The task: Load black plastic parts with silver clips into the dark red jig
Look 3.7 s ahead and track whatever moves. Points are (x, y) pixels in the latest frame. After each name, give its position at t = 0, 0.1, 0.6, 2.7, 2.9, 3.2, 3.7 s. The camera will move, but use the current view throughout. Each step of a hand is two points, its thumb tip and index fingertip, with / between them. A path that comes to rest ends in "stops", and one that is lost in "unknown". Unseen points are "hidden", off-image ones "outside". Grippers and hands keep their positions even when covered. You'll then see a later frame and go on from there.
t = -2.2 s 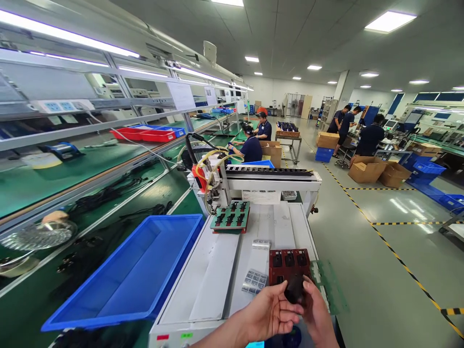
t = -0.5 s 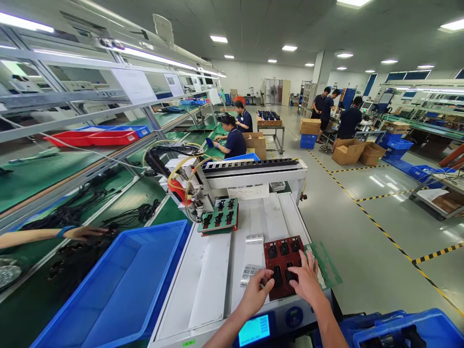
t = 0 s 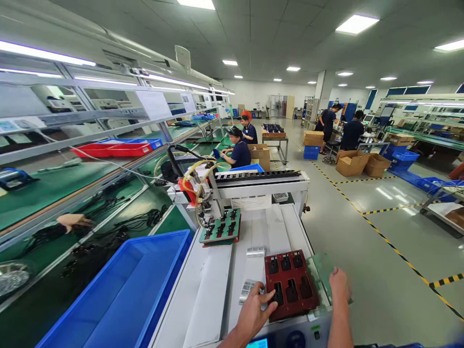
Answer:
green slotted cover plate: (324, 269) (324, 266) (289, 278) (289, 284) (275, 240) stops
sheet of silver labels: (248, 291) (248, 291) hidden hidden (249, 313) (234, 308) (230, 305)
left hand: (276, 302)/(277, 291) (274, 303)/(276, 290) (260, 281)/(260, 271) unknown

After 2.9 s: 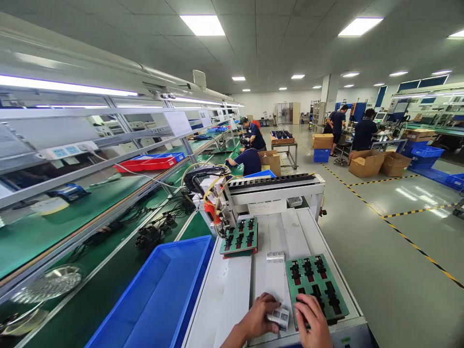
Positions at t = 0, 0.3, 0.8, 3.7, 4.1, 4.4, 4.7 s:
sheet of silver labels: (278, 317) (266, 310) (265, 303) hidden hidden (270, 300) (273, 303)
green slotted cover plate: (240, 236) (240, 236) (240, 236) hidden (181, 320) (177, 327) (177, 327)
left hand: (280, 338)/(282, 312) (271, 322)/(273, 304) (266, 295)/(265, 302) unknown
right hand: (299, 312)/(294, 308) (282, 315)/(279, 303) (279, 297)/(278, 306) unknown

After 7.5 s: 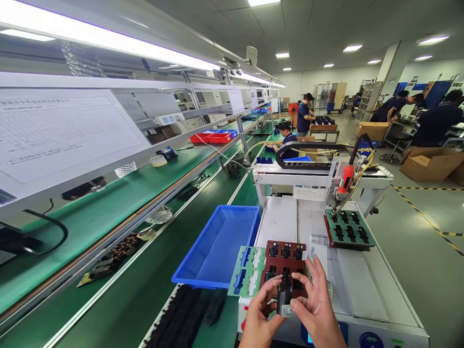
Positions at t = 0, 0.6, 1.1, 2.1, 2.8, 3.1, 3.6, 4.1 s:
black plastic part: (285, 293) (285, 292) (282, 297) (274, 310) (260, 299) stops
black plastic part: hidden hidden hidden (289, 277) (282, 282) (278, 303) stops
left hand: (287, 312)/(281, 283) (288, 309)/(282, 282) (284, 316)/(276, 286) (263, 342)/(256, 289) (257, 317)/(259, 289) (271, 331)/(280, 284) (279, 319)/(269, 287) (275, 311)/(267, 286)
right hand: (298, 292)/(315, 259) (296, 289)/(314, 258) (292, 302)/(310, 272) (283, 275)/(287, 256) (285, 259)/(305, 240) (287, 265)/(296, 246) (292, 283)/(301, 259) (278, 300)/(295, 264)

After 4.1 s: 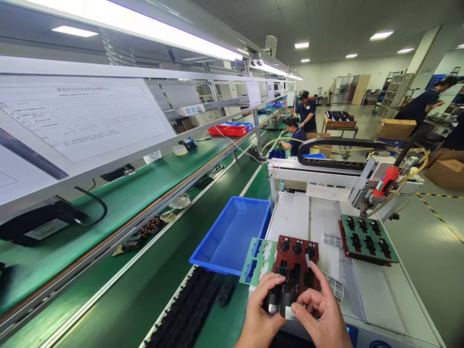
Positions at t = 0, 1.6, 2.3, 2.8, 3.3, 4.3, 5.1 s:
black plastic part: (274, 296) (263, 322) (228, 323) (216, 307) (201, 329) hidden (255, 306)
black plastic part: (289, 298) (282, 315) hidden hidden hidden hidden hidden
black plastic part: (281, 269) (281, 269) (281, 269) (281, 269) (281, 269) (271, 298) (279, 296)
left hand: (291, 307)/(284, 282) (276, 327)/(243, 281) outside/(187, 326) outside/(180, 298) (176, 326)/(182, 282) (253, 334)/(268, 286) (272, 319)/(265, 284)
right hand: (296, 298)/(311, 264) (286, 327)/(278, 274) unknown

